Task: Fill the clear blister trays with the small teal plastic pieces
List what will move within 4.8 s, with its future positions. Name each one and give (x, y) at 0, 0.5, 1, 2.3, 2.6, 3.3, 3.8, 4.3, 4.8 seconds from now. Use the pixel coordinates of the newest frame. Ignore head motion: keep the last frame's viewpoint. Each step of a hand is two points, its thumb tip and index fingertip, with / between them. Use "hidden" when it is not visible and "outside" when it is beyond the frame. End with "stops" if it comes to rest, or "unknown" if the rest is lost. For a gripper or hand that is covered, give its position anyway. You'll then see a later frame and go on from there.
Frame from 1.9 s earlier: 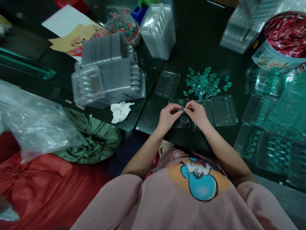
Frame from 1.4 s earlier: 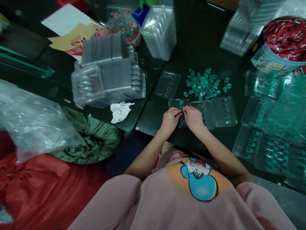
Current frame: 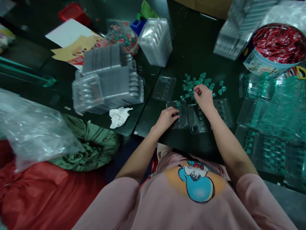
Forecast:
small teal plastic piece: (197, 93) (181, 113) (180, 115) (179, 113) (179, 113) (179, 113) (179, 113) hidden hidden
small teal plastic piece: hidden hidden hidden (195, 99) (183, 113) (179, 118) (179, 118) hidden hidden
left hand: (179, 116)/(180, 113) (178, 112)/(180, 110) (178, 115)/(179, 114) (180, 119)/(180, 115) (182, 114)/(181, 113) (181, 126)/(182, 122) (181, 125)/(183, 124) (188, 107)/(189, 105) (202, 94)/(200, 90)
right hand: (196, 93)/(193, 91) (185, 114)/(186, 113) (182, 116)/(181, 115) (195, 102)/(193, 98) (184, 116)/(183, 112) (193, 115)/(192, 115) (207, 101)/(204, 99) (201, 99)/(201, 96) (201, 92)/(199, 92)

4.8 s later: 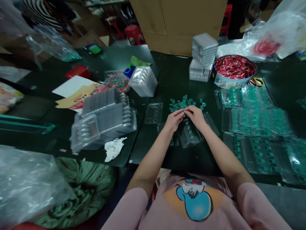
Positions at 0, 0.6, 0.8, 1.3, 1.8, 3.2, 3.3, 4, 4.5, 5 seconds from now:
small teal plastic piece: (184, 112) (180, 112) (178, 110) (178, 112) (177, 111) hidden hidden hidden hidden hidden
small teal plastic piece: hidden hidden hidden hidden hidden (197, 112) (198, 111) (198, 113) (196, 114) (191, 115)
left hand: (185, 114)/(184, 110) (181, 110)/(178, 110) (179, 109)/(178, 109) (178, 110)/(178, 110) (177, 111)/(176, 110) (188, 123)/(191, 120) (188, 123)/(191, 120) (189, 124)/(191, 121) (189, 126)/(192, 125) (190, 118)/(191, 113)
right hand: (185, 112)/(183, 112) (190, 105)/(190, 106) (186, 110)/(186, 110) (179, 118)/(179, 117) (185, 112)/(186, 111) (199, 107)/(200, 108) (200, 107)/(201, 108) (200, 109)/(201, 110) (197, 110)/(198, 111) (192, 114)/(194, 114)

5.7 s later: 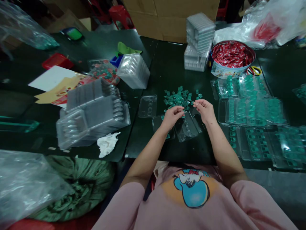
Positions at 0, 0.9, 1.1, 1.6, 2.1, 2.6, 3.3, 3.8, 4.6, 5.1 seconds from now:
left hand: (185, 113)/(185, 109) (184, 119)/(187, 120) (186, 121)/(188, 122) (186, 121)/(189, 120) (184, 115)/(184, 109) (156, 102)/(155, 99) unknown
right hand: (194, 103)/(195, 102) (195, 115)/(194, 117) (195, 115)/(194, 116) (194, 114)/(193, 114) (189, 114)/(189, 114) (166, 112)/(158, 105) (202, 106)/(202, 107) (159, 96)/(158, 100) (197, 106)/(194, 105) (184, 107)/(179, 105)

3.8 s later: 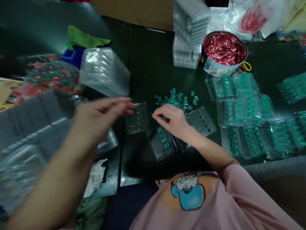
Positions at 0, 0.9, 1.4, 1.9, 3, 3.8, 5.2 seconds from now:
clear blister tray: (184, 137) (184, 137) (184, 137) (184, 137) (184, 137) (184, 137) (185, 130)
small teal plastic piece: hidden hidden hidden hidden (184, 121) (190, 126) hidden
left hand: (141, 113)/(140, 108) (174, 127)/(173, 126) (116, 97)/(110, 99) unknown
right hand: (158, 114)/(156, 118) (196, 111)/(192, 110) (184, 116)/(178, 115) (185, 111)/(182, 109) (186, 123)/(184, 119) (194, 127)/(193, 126) (194, 111)/(189, 107)

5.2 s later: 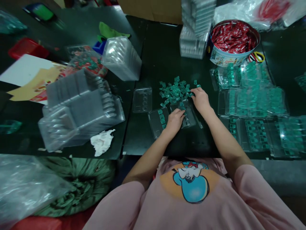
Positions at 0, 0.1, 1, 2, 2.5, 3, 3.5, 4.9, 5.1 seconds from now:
small teal plastic piece: (190, 95) (190, 95) (185, 112) (187, 117) stops
left hand: (184, 116)/(187, 112) (184, 115)/(187, 111) (184, 113)/(184, 110) (188, 120)/(191, 118) (187, 119)/(189, 117) (181, 119)/(185, 117) (184, 123)/(187, 123) unknown
right hand: (193, 97)/(189, 94) (192, 96)/(189, 93) (186, 111)/(187, 111) (193, 113)/(189, 113) (190, 96)/(185, 93) (192, 112)/(190, 108) (193, 121)/(192, 117) (190, 124)/(189, 120) (188, 123)/(189, 116)

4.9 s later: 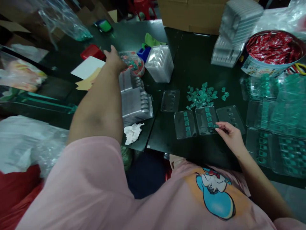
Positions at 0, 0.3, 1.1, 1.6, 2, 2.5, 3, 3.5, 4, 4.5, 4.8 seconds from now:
clear blister tray: (207, 120) (207, 120) (207, 120) (208, 118) (208, 118) (209, 117) (210, 117) (209, 117) (198, 121) stops
clear blister tray: (230, 120) (230, 120) (230, 120) (230, 120) (230, 119) (232, 118) (233, 118) (233, 117) (218, 118) (221, 117) (224, 117)
small teal plastic piece: hidden (143, 64) (210, 127) hidden hidden hidden hidden hidden hidden hidden hidden
right hand: (217, 129)/(216, 125) (216, 127)/(217, 121) (225, 129)/(224, 125) (228, 130)/(225, 127) (235, 128)/(233, 125) (241, 126)/(239, 123) (244, 125)/(242, 123) (247, 123)/(244, 119) (232, 119)/(227, 116) (222, 98)/(219, 96) (227, 98)/(227, 95)

